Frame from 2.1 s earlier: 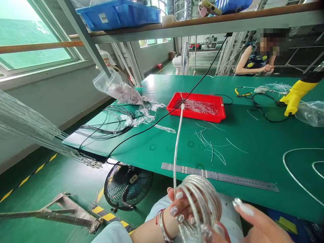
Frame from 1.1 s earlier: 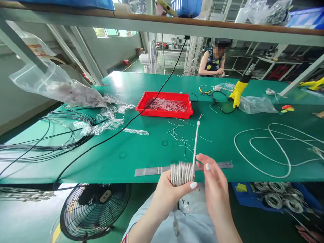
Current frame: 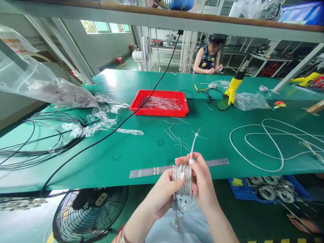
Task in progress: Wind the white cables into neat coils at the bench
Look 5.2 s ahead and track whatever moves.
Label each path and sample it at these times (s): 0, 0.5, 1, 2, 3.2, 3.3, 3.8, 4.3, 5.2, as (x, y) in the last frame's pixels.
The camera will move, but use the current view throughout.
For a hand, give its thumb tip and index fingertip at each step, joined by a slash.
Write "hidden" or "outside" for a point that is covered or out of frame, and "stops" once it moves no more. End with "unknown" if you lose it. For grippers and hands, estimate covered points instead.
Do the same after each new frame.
white cable with connector: (182, 180) (170, 176) (135, 180) (134, 183) (172, 207) (173, 210) (173, 211) (171, 204) (179, 215)
thin white twist tie: hidden hidden (175, 147) (159, 167) (163, 184) hidden hidden hidden (185, 192)
left hand: (192, 178)/(196, 187) (168, 177)/(169, 177) (128, 177)/(132, 177) (138, 178)/(139, 183) (175, 234)/(172, 232) (177, 240)/(173, 235) (177, 242)/(173, 235) (185, 219)/(179, 217) (181, 204)/(184, 193)
right hand: (190, 158)/(186, 160) (195, 153)/(184, 156) (181, 154)/(181, 157) (169, 169)/(173, 167) (191, 233)/(170, 177) outside/(168, 182) (177, 222)/(169, 194) (175, 197)/(172, 200) (195, 192)/(191, 192)

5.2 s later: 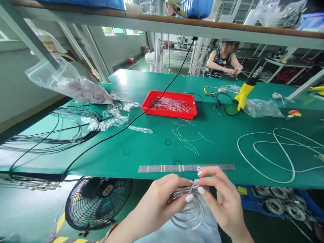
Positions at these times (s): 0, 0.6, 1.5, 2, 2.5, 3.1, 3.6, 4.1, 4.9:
white cable with connector: (186, 206) (181, 213) (189, 195) (177, 177) (184, 182) (184, 218) (182, 218) (181, 194) (199, 222)
thin white twist tie: (192, 187) (189, 199) (194, 188) (194, 182) (196, 191) (194, 214) (192, 213) (195, 199) (202, 217)
left hand: (189, 197)/(192, 188) (191, 209)/(192, 195) (192, 201)/(190, 192) (188, 186)/(187, 189) (193, 201)/(189, 200) (193, 226)/(188, 212) (191, 230)/(188, 213) (196, 217)/(189, 214) (206, 231)/(190, 214)
right hand: (202, 188)/(198, 187) (197, 195)/(193, 195) (197, 200)/(196, 188) (196, 182)/(198, 197) (197, 194)/(201, 210) (194, 211)/(201, 219) (195, 217)/(199, 209) (198, 199)/(202, 217) (201, 198)/(200, 198)

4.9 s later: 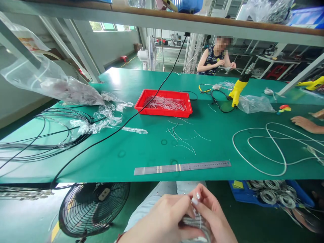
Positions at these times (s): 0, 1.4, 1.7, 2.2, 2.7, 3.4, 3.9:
white cable with connector: (196, 224) (135, 161) (135, 163) (135, 164) (136, 162) (135, 149) (137, 157)
left hand: (204, 233)/(187, 217) (133, 170)/(136, 167) (129, 173)/(138, 169) (133, 175)/(138, 170) (134, 173)/(138, 169) (119, 144)/(124, 153) (126, 165)/(134, 172)
right hand: (198, 200)/(197, 199) (156, 168)/(154, 169) (156, 173)/(154, 173) (155, 175)/(153, 174) (147, 174)/(147, 175) (139, 162)/(150, 142) (140, 155)/(141, 157)

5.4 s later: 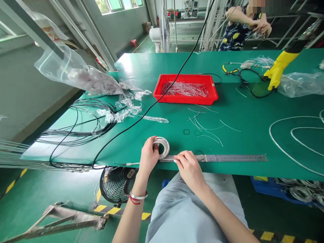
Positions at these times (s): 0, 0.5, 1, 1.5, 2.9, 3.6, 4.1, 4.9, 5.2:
white cable with connector: (160, 148) (158, 147) (181, 172) (186, 155) (167, 153) (178, 167) (163, 144) (159, 149) (159, 149)
left hand: (156, 144)/(158, 138) (152, 145)/(155, 137) (191, 165)/(196, 168) (180, 184)/(182, 172) (158, 161)/(166, 161) (178, 166)/(179, 158) (157, 155)/(158, 148) (152, 148)/(155, 139) (152, 146)/(155, 140)
right hand: (178, 160)/(174, 160) (175, 144)/(175, 134) (186, 178)/(172, 156) (179, 149)/(178, 151) (168, 149)/(162, 139) (162, 150)/(172, 157) (162, 142)/(160, 138) (159, 155)/(161, 139) (174, 161)/(174, 156)

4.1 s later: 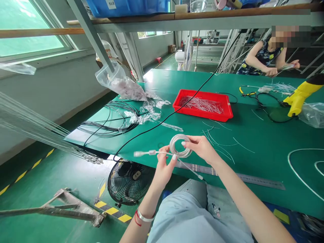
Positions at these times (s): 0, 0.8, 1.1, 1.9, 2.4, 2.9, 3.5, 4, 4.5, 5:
white cable with connector: (181, 146) (173, 152) (174, 151) (175, 151) (171, 152) (173, 154) (173, 154) (170, 152) (173, 152) (173, 152)
left hand: (175, 155)/(174, 149) (168, 149)/(171, 143) (168, 148)/(170, 143) (168, 148)/(170, 143) (163, 153)/(166, 144) (165, 155)/(168, 146) (165, 155)/(168, 145) (163, 152)/(167, 143) (165, 151)/(170, 143) (165, 151)/(171, 142)
right hand: (181, 144)/(178, 141) (174, 156)/(177, 143) (186, 165)/(186, 161) (186, 162)/(187, 154) (171, 162)/(176, 143) (174, 163)/(177, 150) (175, 162)/(176, 152) (184, 162)/(181, 160) (186, 163)/(184, 163) (187, 163)/(187, 159)

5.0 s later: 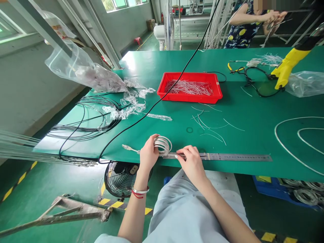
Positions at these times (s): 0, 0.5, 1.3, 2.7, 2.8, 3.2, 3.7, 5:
white cable with connector: (162, 146) (150, 142) (150, 150) (157, 149) (158, 148) (161, 147) stops
left hand: (154, 147)/(158, 136) (148, 141)/(147, 135) (163, 148)/(164, 139) (153, 145)/(154, 137) (154, 144)/(155, 137) (157, 143)/(157, 136) (157, 144)/(156, 136) (157, 146)/(158, 135)
right hand: (178, 155)/(177, 151) (190, 133)/(187, 129) (204, 129)/(195, 128) (170, 163)/(170, 154) (176, 161)/(175, 161) (180, 158)/(178, 158) (179, 156)/(176, 156) (165, 146)/(165, 136)

